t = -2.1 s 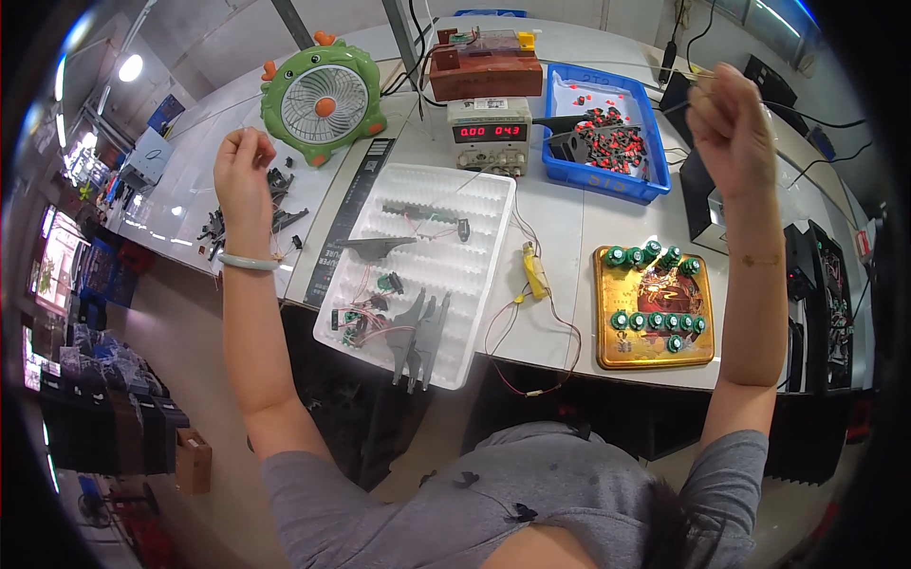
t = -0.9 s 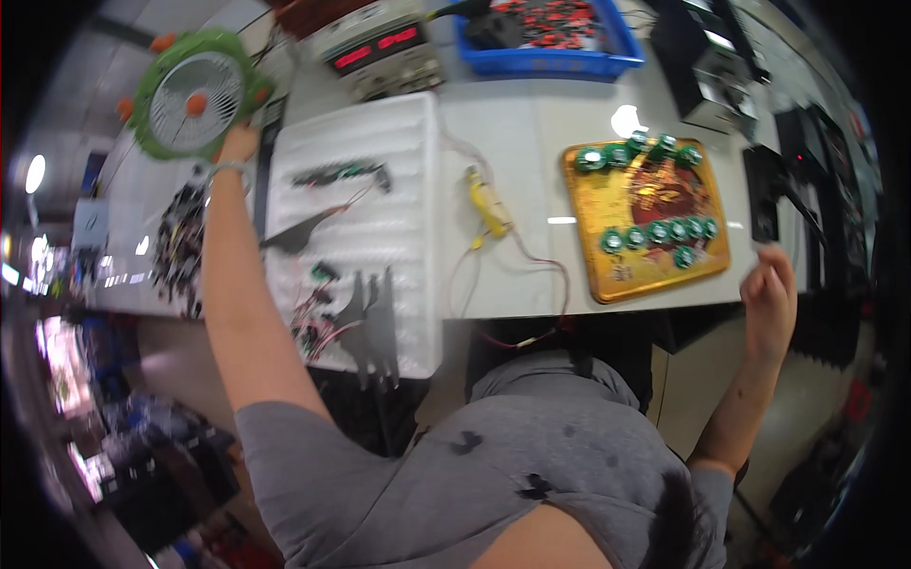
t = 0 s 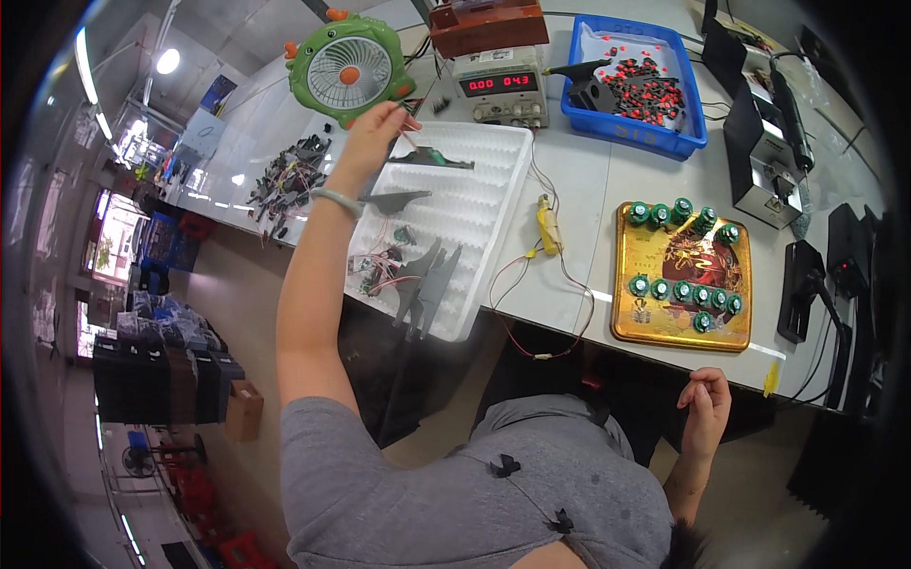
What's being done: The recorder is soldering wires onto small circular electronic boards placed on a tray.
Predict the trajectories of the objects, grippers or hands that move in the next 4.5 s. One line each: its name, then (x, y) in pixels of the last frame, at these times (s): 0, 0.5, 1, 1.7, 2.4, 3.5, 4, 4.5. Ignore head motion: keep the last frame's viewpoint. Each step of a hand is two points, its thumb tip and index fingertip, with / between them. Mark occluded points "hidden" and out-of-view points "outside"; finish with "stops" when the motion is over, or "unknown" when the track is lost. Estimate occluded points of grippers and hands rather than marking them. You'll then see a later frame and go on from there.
gray plastic part with wires and small circuit board: (428, 155) (562, 322) (580, 357) (610, 343) (614, 351) (580, 363) (598, 408) (621, 369)
small round green speaker: (433, 155) (586, 325) (597, 351) (597, 338) (592, 336) (611, 368) (652, 373) (645, 319)
left hand: (406, 116)/(414, 125) (504, 218)/(538, 243) (491, 294)/(526, 302) (527, 304)/(559, 294) (538, 314)/(564, 305) (552, 294)/(570, 295) (581, 391)/(589, 370) (628, 377)/(624, 369)
right hand: (698, 384)/(695, 376) (601, 361)/(622, 310) (610, 376)/(615, 356) (662, 341)/(647, 331) (668, 357)/(662, 342) (613, 378)/(628, 356) (652, 378)/(651, 363) (647, 324)/(652, 313)

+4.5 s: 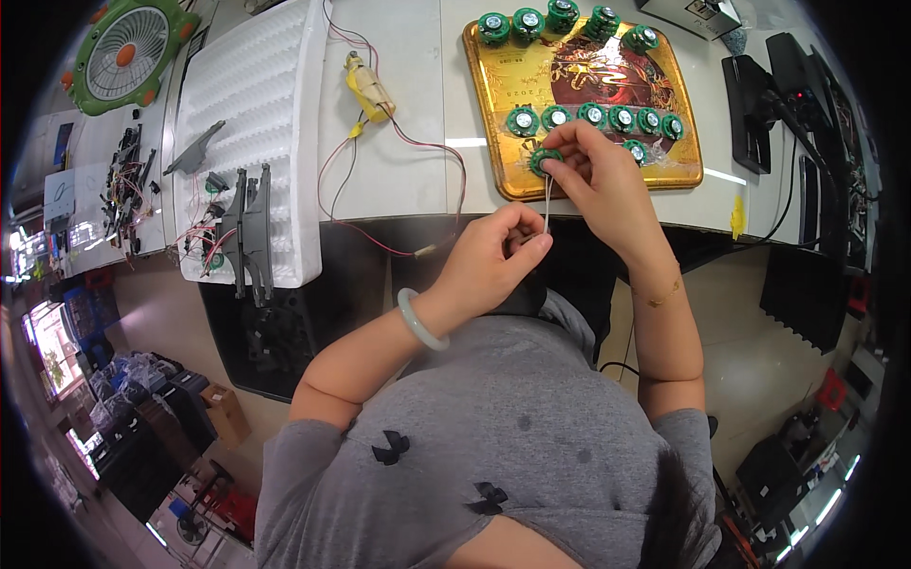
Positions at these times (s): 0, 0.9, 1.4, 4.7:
gray plastic part with wires and small circuit board: (532, 239) (521, 211) (514, 214) (510, 213)
black soldering iron: (791, 122) (798, 133) (778, 206) (665, 201)
left hand: (547, 249)/(538, 238) (531, 207)/(529, 194) (534, 205)/(527, 201) (536, 203)/(530, 203)
right hand: (550, 169)/(554, 153) (796, 126)/(800, 128) (790, 222)/(782, 193) (667, 198)/(666, 182)

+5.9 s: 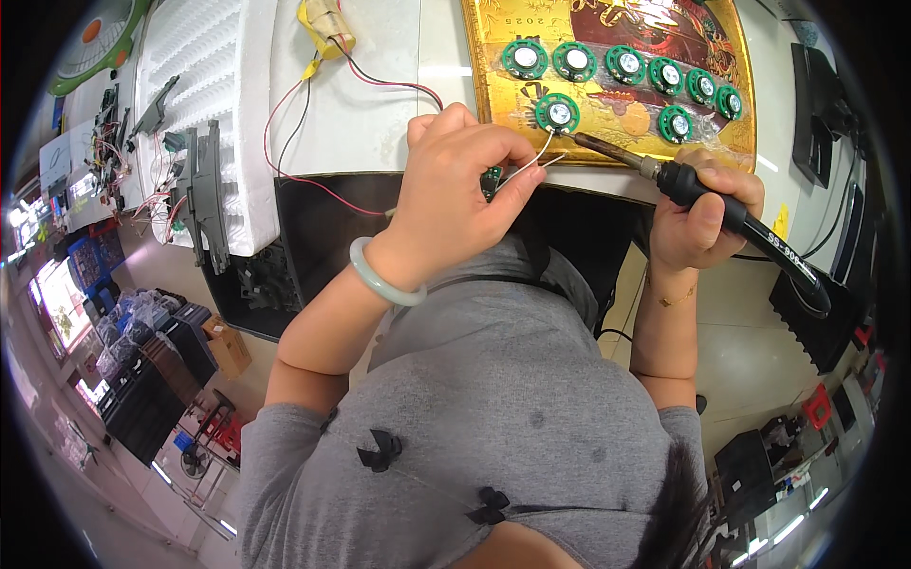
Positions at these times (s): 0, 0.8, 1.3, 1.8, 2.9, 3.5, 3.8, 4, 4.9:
gray plastic part with wires and small circuit board: (494, 182) (493, 183) (493, 182) (493, 181) (490, 179) (464, 186) (472, 185) (476, 182) (526, 280)
black soldering iron: (705, 199) (701, 195) (699, 199) (698, 196) (699, 199) (733, 198) (733, 195) (731, 192) (646, 226)
left hand: (532, 181)/(521, 174) (532, 178)/(522, 173) (531, 180)/(520, 173) (529, 179)/(521, 172) (520, 175)/(517, 169) (500, 180)/(488, 174) (495, 166)/(482, 160) (485, 153)/(476, 156) (522, 278)/(510, 260)
right hand: (710, 204)/(710, 173) (701, 203)/(704, 172) (704, 198)/(706, 175) (704, 197)/(707, 173) (704, 201)/(709, 174) (759, 216)/(752, 182) (759, 210)/(747, 174) (757, 206)/(746, 175) (535, 278)/(626, 234)

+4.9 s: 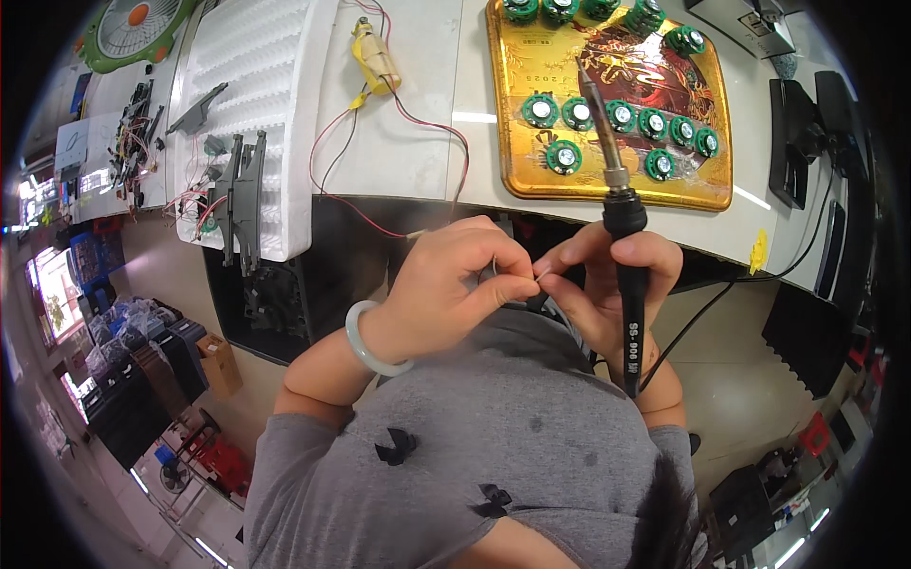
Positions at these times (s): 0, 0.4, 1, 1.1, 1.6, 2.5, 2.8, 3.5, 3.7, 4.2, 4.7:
gray plastic part with wires and small circuit board: (534, 289) (534, 277) (528, 269) (528, 267) (518, 273) (519, 273) (514, 268) (527, 265) (526, 267) (501, 245) (471, 231)
black soldering iron: (628, 242) (654, 240) (653, 206) (654, 201) (650, 202) (628, 220) (635, 215) (633, 218) (632, 213) (623, 213) (675, 183)
left hand: (530, 289)/(520, 274) (537, 276)/(551, 244) (539, 248)/(543, 228) (534, 245)/(542, 225) (526, 248)/(537, 237) (524, 252)/(525, 243) (517, 240)/(519, 231) (522, 249)/(524, 244) (523, 248)/(524, 244) (507, 206)/(504, 209) (498, 143)/(488, 146)
right hand: (540, 288)/(611, 246) (558, 276)/(642, 248) (555, 243)/(641, 212) (559, 237)/(646, 205) (557, 238)/(642, 206) (538, 254)/(613, 221) (544, 244)/(619, 211) (540, 244)/(615, 213) (540, 244)/(614, 211) (549, 241)/(617, 202) (693, 213)/(679, 151)

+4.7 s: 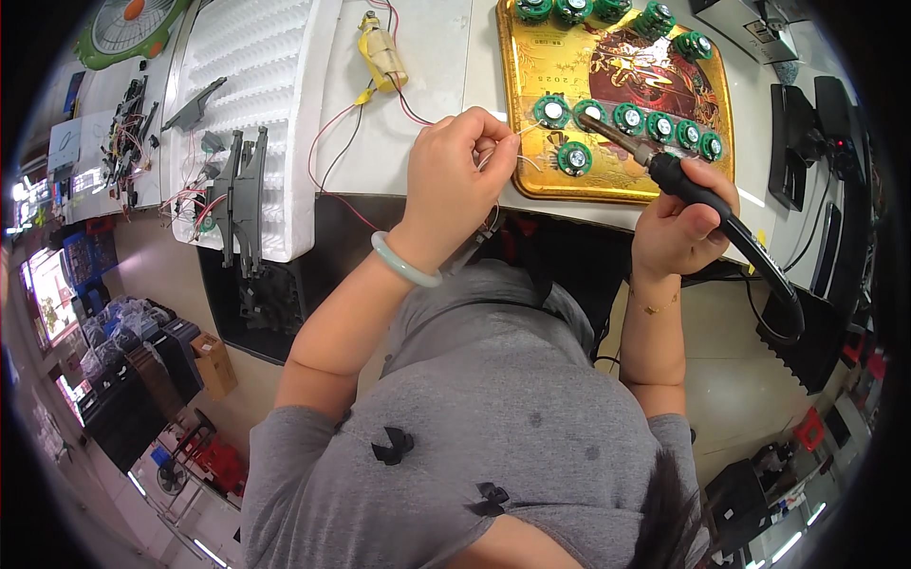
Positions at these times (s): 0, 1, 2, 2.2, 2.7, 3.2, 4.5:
black soldering iron: (688, 189) (646, 187) (645, 184) (646, 185) (650, 189) (656, 187) (695, 196)
left hand: (509, 143)/(499, 146) (512, 143)/(502, 145) (516, 145)/(506, 148) (517, 145)/(507, 149) (512, 142)/(504, 144) (511, 142)/(503, 143) (517, 164)/(513, 153)
right hand: (706, 220)/(690, 157) (659, 202)/(645, 168) (658, 202)/(646, 165) (660, 202)/(647, 167) (671, 208)/(657, 169) (685, 208)/(665, 164) (727, 222)/(704, 175)

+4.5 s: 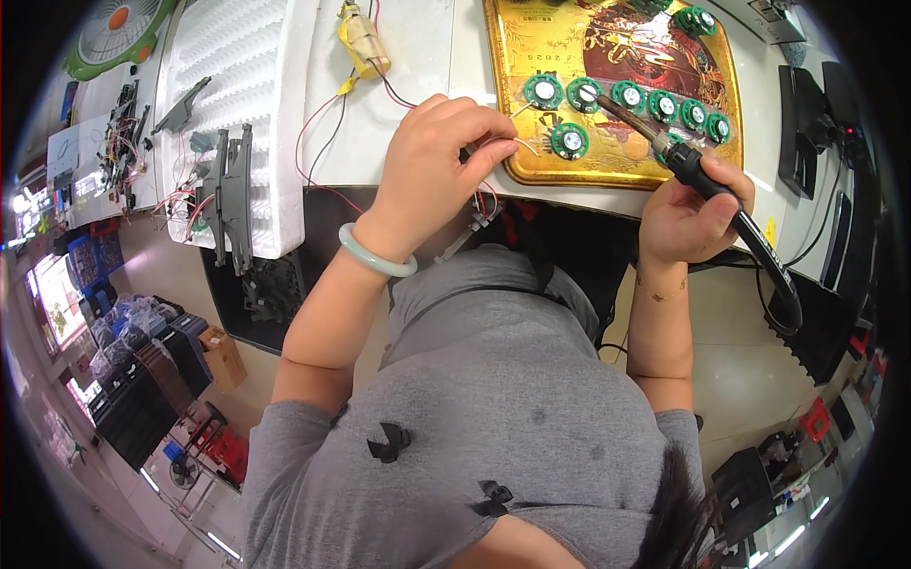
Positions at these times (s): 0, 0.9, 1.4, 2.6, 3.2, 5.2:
gray plastic part with wires and small circuit board: (477, 216) (496, 201) stops
black soldering iron: (702, 181) (675, 178) (667, 174) stops
left hand: (509, 148)/(505, 136) (524, 129)/(508, 132) stops
right hand: (736, 210)/(711, 158) (697, 201)/(675, 157) (687, 197)/(662, 148) (686, 196)/(661, 148) (682, 186)/(661, 149) (686, 193)/(664, 147)

